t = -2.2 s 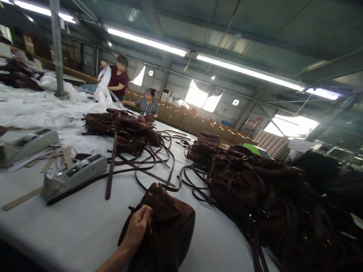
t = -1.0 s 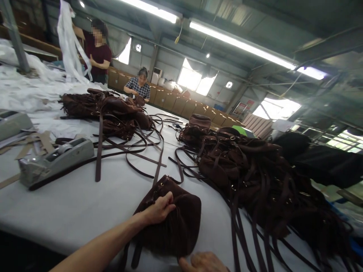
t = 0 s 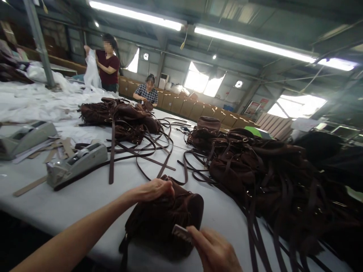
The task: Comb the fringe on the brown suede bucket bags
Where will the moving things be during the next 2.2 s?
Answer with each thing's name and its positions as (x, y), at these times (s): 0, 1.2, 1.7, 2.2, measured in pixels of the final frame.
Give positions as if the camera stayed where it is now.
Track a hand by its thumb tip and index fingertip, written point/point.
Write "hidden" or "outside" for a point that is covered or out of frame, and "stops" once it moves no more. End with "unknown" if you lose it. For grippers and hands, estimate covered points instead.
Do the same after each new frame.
brown suede fringed bucket bag: (166, 217) (167, 218) (170, 216) (171, 207)
small pale comb: hidden (188, 217) (168, 256) (155, 203)
left hand: (171, 191)/(171, 198) (161, 207)/(168, 198) (159, 205)/(168, 194) (157, 192)/(160, 177)

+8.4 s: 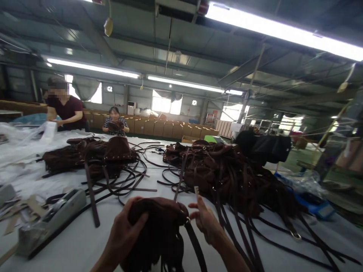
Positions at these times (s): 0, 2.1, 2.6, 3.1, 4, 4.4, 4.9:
brown suede fringed bucket bag: (154, 230) (150, 212) (144, 208) (148, 193) (138, 186) (134, 183) (135, 185)
small pale comb: (197, 195) (156, 232) (159, 213) (161, 193) (169, 189) (172, 187) (163, 212)
left hand: (147, 211)/(144, 200) (150, 194)/(152, 197) (136, 185)/(136, 184) (155, 171)/(159, 172) unknown
right hand: (191, 203)/(185, 212) (166, 224)/(164, 224) unknown

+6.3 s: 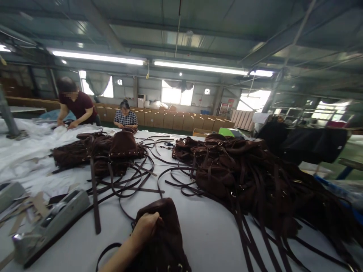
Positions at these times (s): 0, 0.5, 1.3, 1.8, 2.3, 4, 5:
brown suede fringed bucket bag: (160, 236) (154, 229) (155, 229) (156, 231) (155, 241) (149, 245) (153, 260)
left hand: (158, 218)/(156, 224) outside (168, 188)/(162, 190) (161, 186)/(156, 189) (167, 210)/(172, 205) (168, 228)/(167, 242) (172, 243)/(177, 235)

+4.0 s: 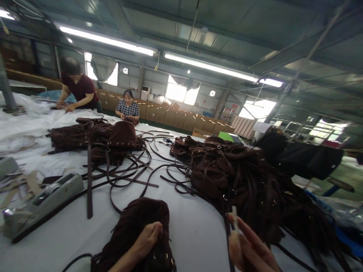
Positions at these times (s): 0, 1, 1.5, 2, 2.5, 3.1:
brown suede fringed bucket bag: (139, 236) (140, 249) (141, 243) (135, 246) (127, 249) (131, 243)
small pale comb: hidden hidden hidden (176, 253) (165, 245) (169, 244)
left hand: (160, 222)/(157, 235) (161, 236)/(166, 230) (161, 228)/(164, 219) (158, 271)/(169, 230) (148, 253)/(152, 248) (147, 234)/(151, 237)

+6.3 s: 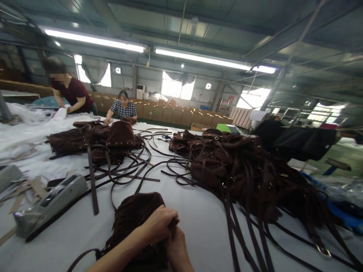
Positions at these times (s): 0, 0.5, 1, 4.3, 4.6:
brown suede fringed bucket bag: (139, 229) (146, 228) (138, 224) (78, 138) (78, 138)
small pale comb: hidden hidden (203, 216) (173, 227) (152, 211)
left hand: (170, 222)/(175, 223) (170, 210)/(173, 179) (182, 256)/(180, 251) (153, 211)/(152, 215) (153, 208)/(151, 215)
right hand: (166, 224)/(164, 225) (169, 223)/(169, 245) (201, 205)/(194, 207) (178, 229)/(174, 229) (165, 210)/(157, 212)

